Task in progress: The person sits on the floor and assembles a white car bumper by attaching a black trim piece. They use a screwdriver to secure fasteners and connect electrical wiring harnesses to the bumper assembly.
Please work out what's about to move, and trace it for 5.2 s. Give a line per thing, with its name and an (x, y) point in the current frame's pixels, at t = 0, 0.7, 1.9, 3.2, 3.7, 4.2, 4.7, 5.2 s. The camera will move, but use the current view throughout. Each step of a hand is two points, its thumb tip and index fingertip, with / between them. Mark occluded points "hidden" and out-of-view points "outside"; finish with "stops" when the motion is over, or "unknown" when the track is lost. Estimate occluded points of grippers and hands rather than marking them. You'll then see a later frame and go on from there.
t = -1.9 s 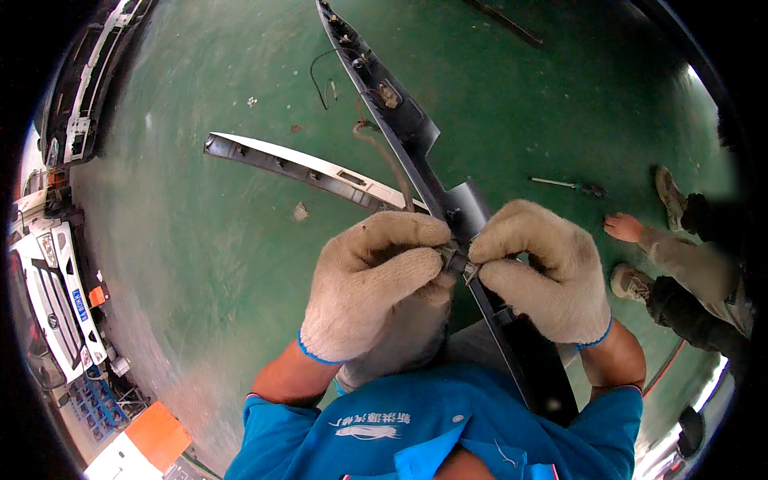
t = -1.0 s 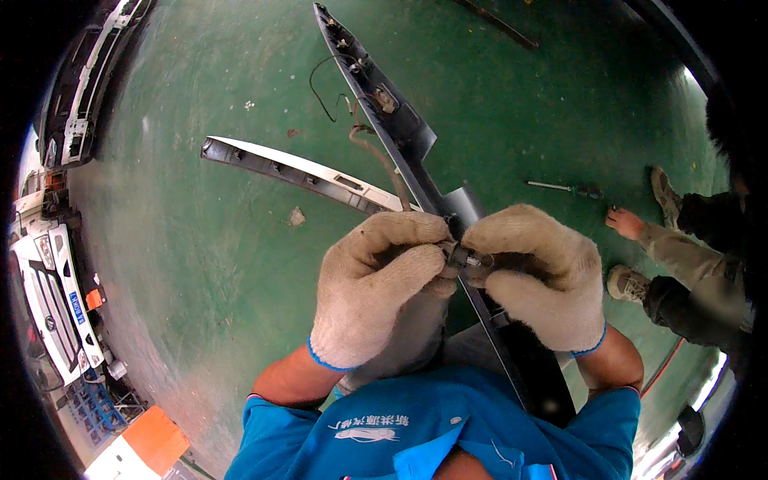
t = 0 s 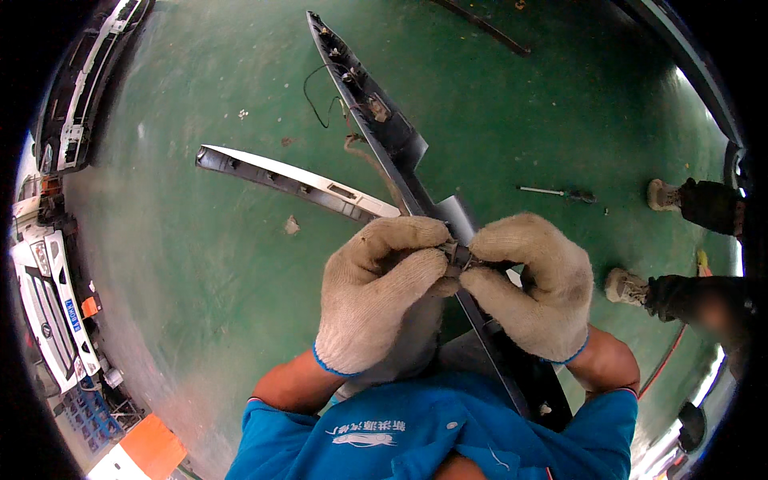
long white trim panel with black underside: (432, 214) (432, 214) (437, 211) (421, 199) (423, 201) (415, 195) (410, 188) (414, 194)
small clear license plate lamp housing: hidden hidden (488, 287) (488, 287) (479, 276) (473, 268) (476, 273) (498, 271)
bulb socket with wiring harness: (460, 256) (465, 252) (478, 263) (455, 242) (463, 250) (448, 238) (452, 243) (431, 258)
left hand: (436, 257)/(435, 232) (444, 256)/(444, 233) (456, 272)/(460, 257) (430, 244)/(436, 220) (444, 253)/(445, 229) (422, 241)/(428, 218) (428, 252)/(432, 227) (399, 261)/(403, 234)
right hand: (474, 278)/(479, 249) (483, 266)/(485, 235) (493, 259)/(492, 225) (501, 246)/(509, 172) (479, 264)/(475, 234) (501, 252)/(502, 221) (447, 242)/(439, 235) (487, 222)/(464, 179)

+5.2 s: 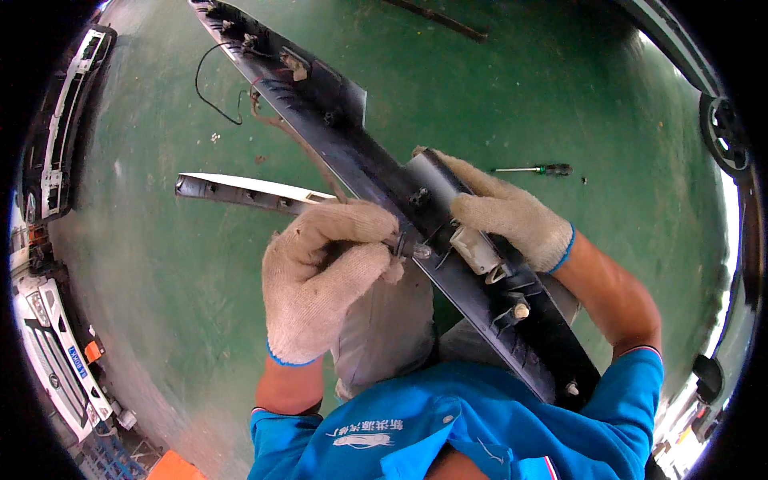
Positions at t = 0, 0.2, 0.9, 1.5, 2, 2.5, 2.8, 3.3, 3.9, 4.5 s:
long white trim panel with black underside: (384, 190) (377, 187) (377, 193) (372, 209) (385, 216) stops
small clear license plate lamp housing: (476, 251) (479, 264) (482, 295) (476, 300) (484, 301) (481, 298) stops
bulb socket with wiring harness: (406, 246) (420, 267) (446, 275) (449, 281) (455, 276) stops
left hand: (376, 253)/(376, 227) (390, 274)/(392, 249) (428, 281)/(432, 264) (432, 284)/(441, 271) (434, 288)/(454, 267) (434, 288)/(452, 265) (430, 285)/(446, 266) (431, 294)/(447, 261) (434, 300)/(444, 259) (436, 301)/(443, 260)
right hand: (455, 205)/(431, 168) (457, 228)/(434, 164) (475, 354)/(449, 212) (465, 354)/(440, 221) (475, 357)/(446, 222) (472, 354)/(445, 219) (472, 356)/(445, 216) (469, 352)/(440, 219) (467, 351)/(441, 223) (462, 345)/(440, 222)

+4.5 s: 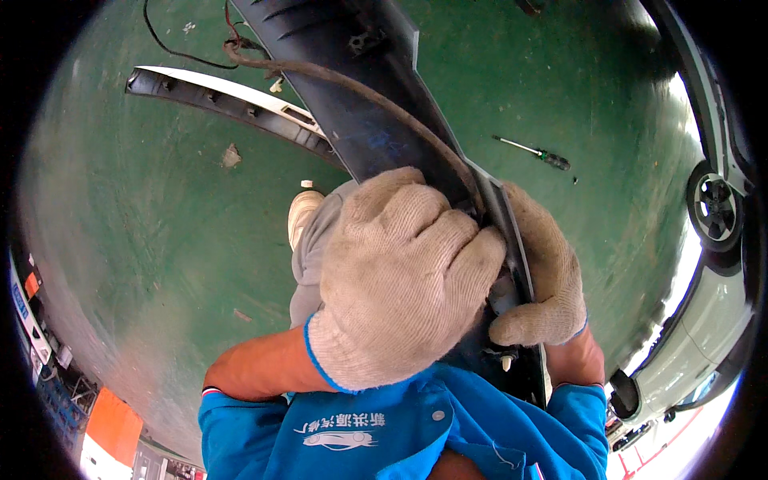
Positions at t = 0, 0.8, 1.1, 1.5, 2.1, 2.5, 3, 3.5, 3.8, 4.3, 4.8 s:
long white trim panel with black underside: (414, 154) (408, 159) (408, 161) (368, 229) (412, 303) (449, 307) (440, 314) (421, 327) (415, 331) (396, 332) (393, 329)
small clear license plate lamp housing: (504, 290) hidden hidden hidden (494, 318) (502, 305) (499, 318) (490, 331) (485, 336) (470, 341) (466, 335)
bulb socket with wiring harness: (496, 262) (494, 264) (495, 265) (484, 284) (469, 310) (473, 299) (485, 308) hidden hidden hidden hidden
left hand: (462, 286)/(501, 245) (468, 286)/(500, 250) (466, 291)/(494, 251) (415, 325)/(438, 288) (443, 340)/(460, 293) (458, 328)/(477, 286) (467, 345)/(486, 295) (466, 348)/(472, 301) (459, 353)/(466, 308) (450, 361)/(457, 311) (445, 352)/(448, 303)
right hand: (490, 345)/(482, 189) (490, 356)/(478, 196) (478, 345)/(479, 198) (459, 362)/(436, 233) (500, 344)/(439, 269) (538, 330)/(504, 284) (533, 314)/(523, 302) (512, 319)/(508, 303) (498, 336)/(501, 317) (482, 330)/(484, 315) (475, 332)/(485, 316)

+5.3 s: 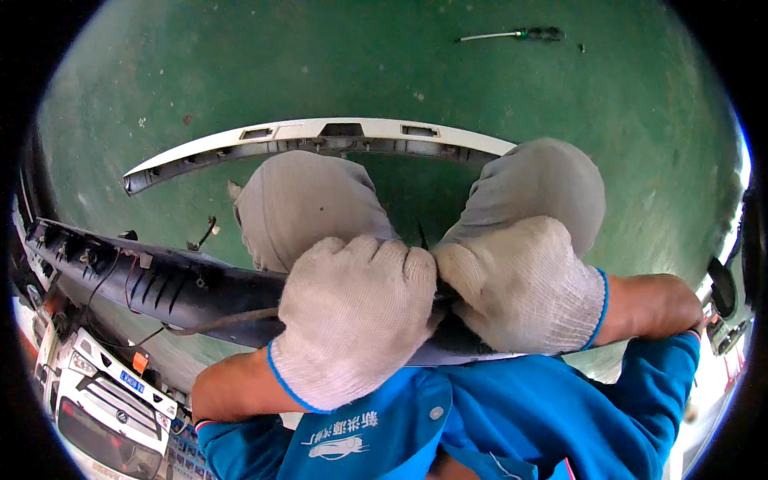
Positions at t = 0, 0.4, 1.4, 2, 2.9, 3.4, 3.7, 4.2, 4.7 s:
long white trim panel with black underside: (354, 318) (345, 318) (316, 329) (322, 335) (326, 344) (321, 344) (320, 341) (300, 339) (281, 297)
small clear license plate lamp housing: hidden hidden (412, 275) (394, 282) (407, 257) (416, 260) (398, 261) (421, 218) (538, 176)
bulb socket with wiring harness: hidden hidden hidden hidden hidden hidden hidden (385, 276) (448, 227)
left hand: (424, 311)/(406, 274) (412, 305)/(402, 266) (337, 337)/(335, 323) (342, 351)/(343, 322) (362, 325)/(369, 299) (376, 341)/(382, 303) (373, 324)/(380, 300) (364, 337)/(369, 319) (421, 280)/(388, 206)
right hand: (456, 294)/(457, 270) (474, 279)/(435, 240) (414, 288)/(414, 265) (397, 294)/(385, 260) (422, 264)/(400, 223) (426, 292)/(424, 262) (409, 295)/(410, 261) (410, 274)/(400, 218) (476, 228)/(481, 174)

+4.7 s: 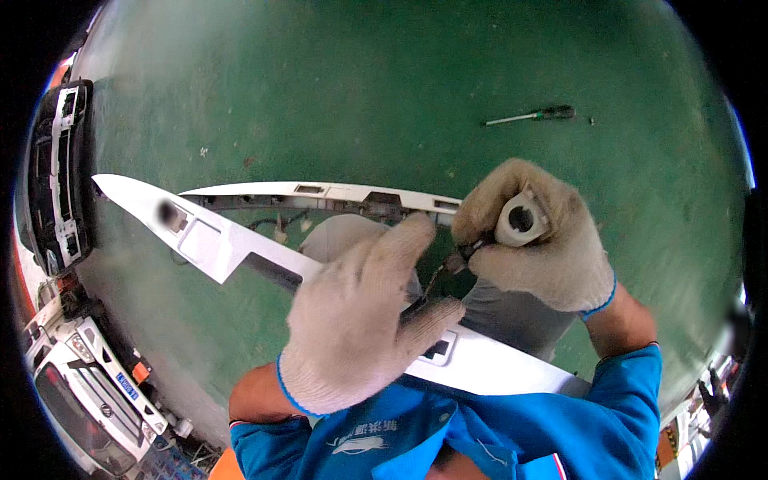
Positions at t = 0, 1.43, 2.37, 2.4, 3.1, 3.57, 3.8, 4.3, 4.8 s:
long white trim panel with black underside: (330, 300) (322, 285) (322, 285) (322, 285) (322, 285) (322, 285) (322, 285) (322, 285) (312, 292)
small clear license plate lamp housing: (521, 221) (503, 245) (510, 251) (509, 259) (491, 255) (484, 258) (482, 251) (477, 240) (484, 254)
bulb socket with wiring harness: (458, 258) (466, 260) (478, 264) (478, 271) (456, 262) (450, 268) (446, 267) (433, 255) (444, 278)
left hand: (438, 299)/(419, 241) (456, 283)/(449, 249) (464, 289)/(458, 261) (464, 288)/(458, 261) (443, 272)/(443, 260) (440, 279)/(434, 269) (439, 283)/(430, 269) (419, 269)/(419, 248) (330, 341)/(319, 281)
right hand: (478, 260)/(481, 221) (491, 257)/(466, 215) (508, 281)/(492, 241) (507, 282)/(491, 243) (488, 281)/(470, 244) (486, 286)/(467, 249) (484, 281)/(464, 237) (481, 256)/(454, 202) (490, 288)/(475, 229)

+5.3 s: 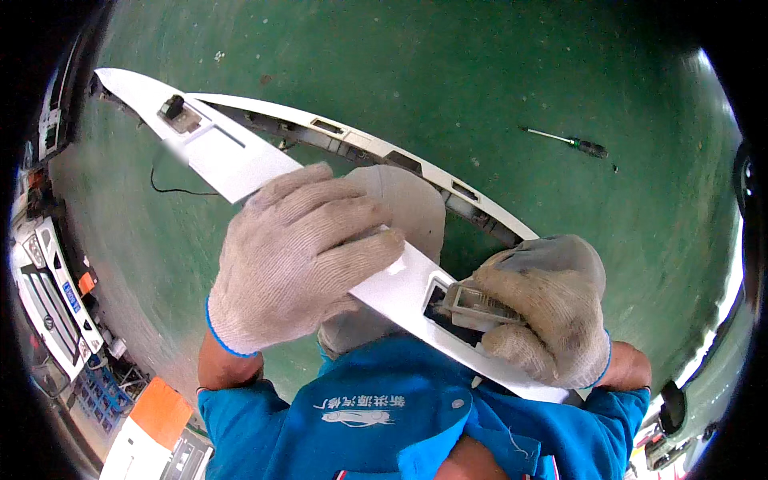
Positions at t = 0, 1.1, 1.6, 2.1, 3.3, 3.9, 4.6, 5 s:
long white trim panel with black underside: (348, 250) (354, 255) (360, 266) (365, 274) (342, 258) (368, 180) (379, 124) (335, 183)
small clear license plate lamp housing: (482, 308) (461, 313) (460, 319) (455, 325) (464, 307) (510, 269) (525, 249) (512, 289)
bulb socket with wiring harness: (440, 308) hidden hidden hidden (427, 288) (495, 264) (517, 255) (480, 262)
left hand: (362, 286)/(394, 238) (364, 288)/(393, 245) (359, 286)/(395, 244) (363, 288)/(395, 246) (294, 332)/(260, 229) (292, 220)/(289, 169) (292, 251)/(281, 211) (91, 169)/(102, 143)
right hand: (480, 344)/(476, 286) (456, 358)/(458, 295) (491, 357)/(476, 312) (492, 357)/(484, 324) (521, 342)/(487, 292) (555, 329)/(522, 267) (568, 322)/(542, 254) (549, 341)/(522, 294)

